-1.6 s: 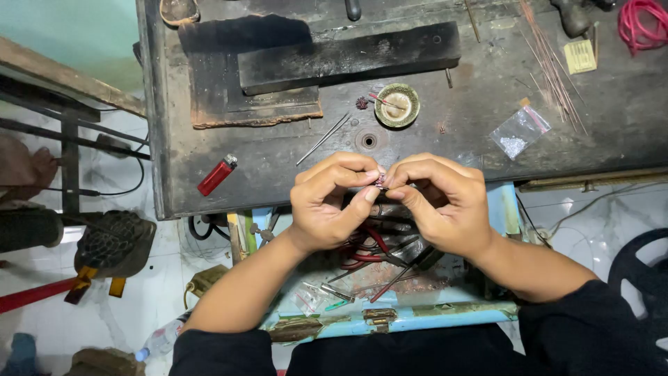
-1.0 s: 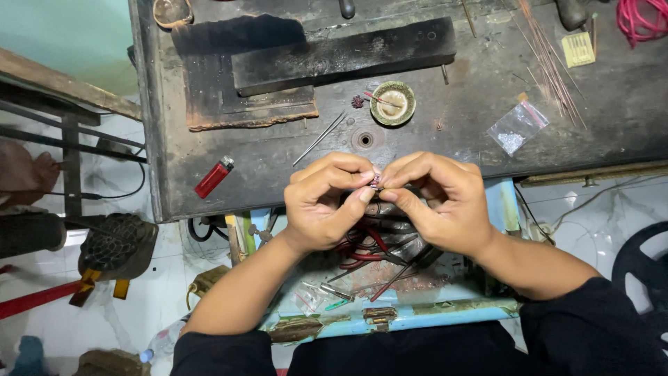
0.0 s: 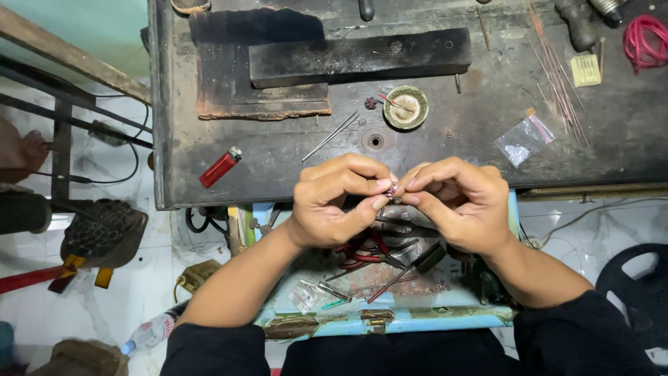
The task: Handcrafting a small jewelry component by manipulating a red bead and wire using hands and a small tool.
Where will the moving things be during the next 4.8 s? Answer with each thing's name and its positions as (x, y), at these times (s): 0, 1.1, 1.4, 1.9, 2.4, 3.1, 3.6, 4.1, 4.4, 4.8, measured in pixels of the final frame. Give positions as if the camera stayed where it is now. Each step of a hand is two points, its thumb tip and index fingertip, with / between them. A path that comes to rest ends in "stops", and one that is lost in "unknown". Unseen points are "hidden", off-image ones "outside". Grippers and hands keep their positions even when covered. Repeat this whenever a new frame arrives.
small red beaded jewelry piece: (394, 191) (391, 193) (391, 192) (389, 192) (387, 191) (369, 157) (368, 152) (379, 163) (387, 170) (390, 171)
left hand: (387, 196)/(388, 190) (386, 196)/(388, 191) (386, 196)/(388, 191) (384, 195)/(387, 192) (385, 195)/(385, 193) (364, 165)/(365, 157) (364, 159)/(365, 148) (371, 169)/(375, 158) (379, 174)/(380, 164) (382, 173)/(384, 167)
right hand: (404, 192)/(413, 191) (404, 192)/(412, 192) (402, 193)/(410, 192) (399, 193)/(410, 192) (398, 193)/(408, 192) (423, 151)/(419, 143) (402, 160)/(407, 158) (413, 161)/(414, 161) (400, 175)/(403, 173) (406, 172)/(412, 164)

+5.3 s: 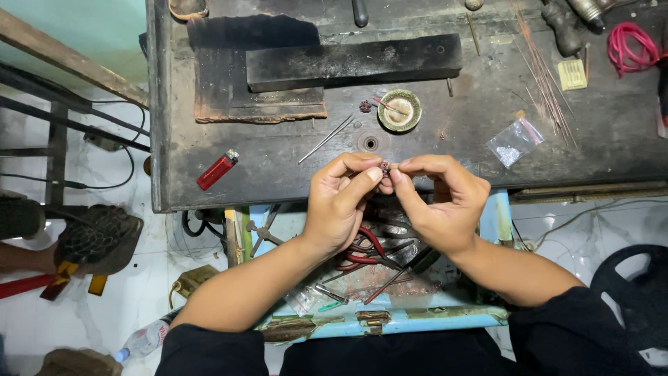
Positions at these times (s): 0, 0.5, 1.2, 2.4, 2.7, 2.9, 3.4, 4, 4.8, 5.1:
small red beaded jewelry piece: (385, 167) (384, 165) (379, 162) (380, 163) (380, 163) (381, 164) (383, 167) (383, 168) (386, 184) (396, 197)
left hand: (377, 172)/(379, 165) (376, 170)/(376, 163) (370, 168)/(369, 161) (373, 168)/(371, 163) (374, 169)/(371, 164) (374, 169)/(372, 166) (378, 173)/(374, 172) (378, 175)/(374, 176) (385, 192)/(380, 176) (390, 203)/(384, 197)
right hand: (396, 169)/(405, 167) (393, 167)/(404, 168) (383, 170)/(388, 172) (382, 172)/(390, 174) (381, 169)/(390, 174) (381, 172)/(390, 176) (381, 173)/(392, 179) (382, 173)/(392, 178) (392, 189)/(407, 177) (395, 200)/(407, 192)

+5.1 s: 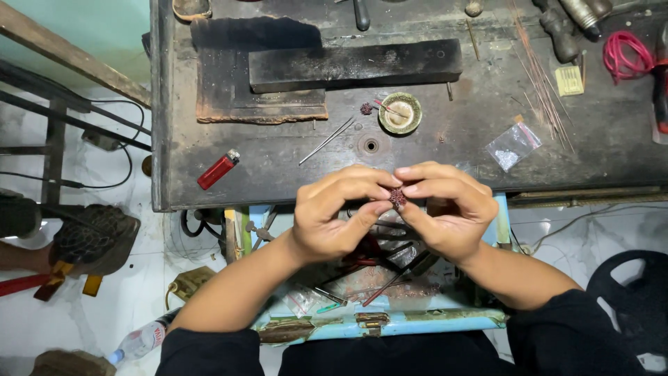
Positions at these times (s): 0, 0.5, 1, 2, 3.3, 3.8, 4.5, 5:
small red beaded jewelry piece: (398, 196) (399, 200) (400, 200) (457, 55) (426, 169) (427, 170) (428, 174) (427, 177)
thin needle file with red handle: hidden hidden hidden (389, 237) (417, 222) (417, 222) (422, 225) (422, 228)
left hand: (392, 202)/(386, 196) (389, 202)/(388, 197) (388, 202)/(388, 202) (406, 201)/(408, 201) (418, 226)/(417, 228) (420, 221)/(425, 224) (424, 220)/(433, 225) (423, 224)/(436, 225)
right hand: (396, 200)/(408, 192) (398, 204)/(415, 199) (398, 203)/(421, 193) (456, 52)/(482, 55) (416, 168)/(441, 165) (416, 168)/(442, 164) (416, 175)/(437, 168) (416, 178)/(437, 173)

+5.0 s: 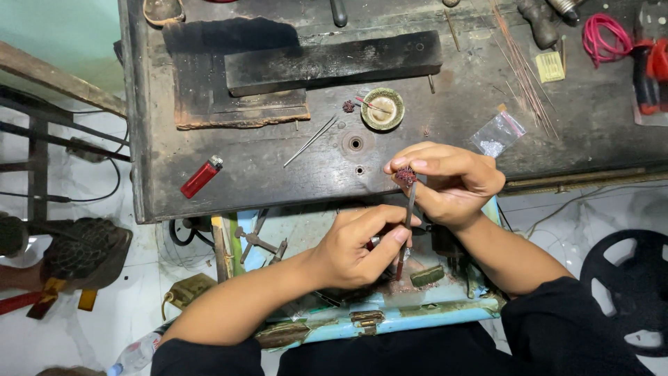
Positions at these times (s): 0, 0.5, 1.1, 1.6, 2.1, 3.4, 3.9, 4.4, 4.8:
small red beaded jewelry piece: (405, 178) (404, 180) (404, 181) (405, 182) (404, 180) (409, 163) (403, 164) stops
thin needle file with red handle: (406, 228) (406, 231) (405, 232) (406, 232) (408, 235) (386, 219) (383, 216) (378, 214) (377, 215)
left hand: (403, 225)/(416, 225) (404, 227)/(417, 229) (404, 228)/(416, 238) (404, 228)/(414, 242) (410, 238)/(415, 243) (392, 222)/(385, 230) (389, 216)/(378, 223) (386, 211)/(376, 220) (387, 210)/(376, 219)
right hand: (394, 179)/(414, 174) (395, 183)/(411, 174) (393, 185)/(411, 178) (394, 185)/(412, 180) (391, 183)/(409, 174) (397, 165)/(421, 156) (394, 167)/(411, 156) (392, 163)/(409, 153) (390, 162)/(406, 154)

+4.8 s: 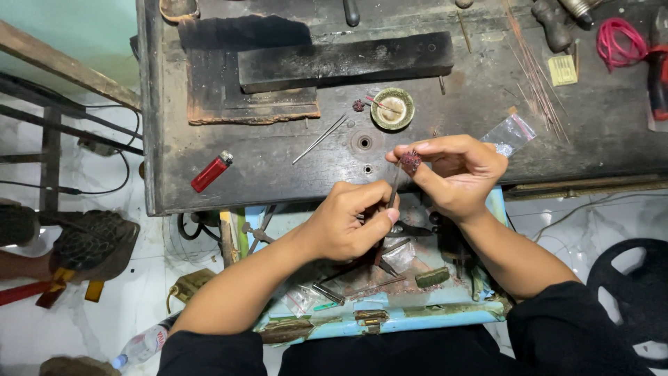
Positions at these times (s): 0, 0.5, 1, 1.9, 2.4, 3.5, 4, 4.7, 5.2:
small red beaded jewelry piece: (410, 161) (411, 167) (415, 173) (422, 153) (410, 158) (392, 189) (392, 201) stops
thin needle file with red handle: (388, 212) (390, 215) (389, 220) (402, 260) (380, 278) stops
left hand: (397, 208)/(386, 216) (395, 208)/(398, 220) (395, 218)/(406, 223) (394, 265)/(388, 258) (384, 177)/(381, 163) (379, 194)/(379, 191) (382, 211)/(383, 204) (378, 221)/(381, 203) (377, 222)/(381, 204)
right hand: (401, 160)/(417, 153) (404, 167)/(419, 158) (411, 176)/(420, 167) (416, 153)/(440, 144) (406, 154)/(426, 151) (391, 189)/(404, 183) (389, 204)/(404, 200) stops

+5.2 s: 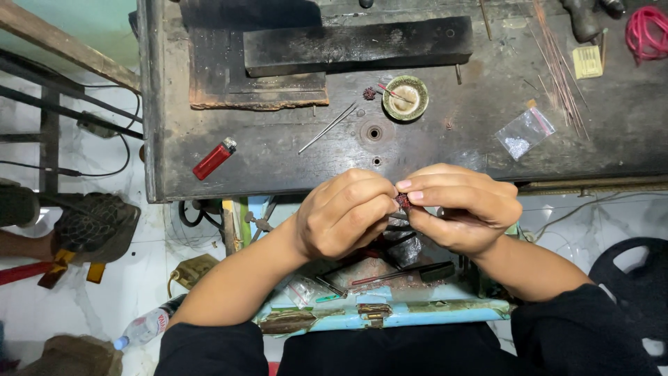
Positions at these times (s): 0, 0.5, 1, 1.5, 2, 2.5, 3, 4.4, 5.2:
left hand: (392, 222)/(395, 203) (390, 224)/(396, 204) (391, 222)/(394, 203) (391, 222)/(395, 203) (388, 222)/(395, 203) (388, 222)/(394, 200) (391, 220)/(395, 200) (392, 200)/(394, 191) (390, 203)/(393, 191)
right hand: (399, 201)/(414, 201) (399, 201)/(414, 202) (400, 200)/(412, 203) (400, 200)/(413, 203) (400, 199)/(413, 202) (398, 198)/(411, 202) (400, 197)/(411, 200) (398, 193)/(421, 181) (397, 193)/(415, 192)

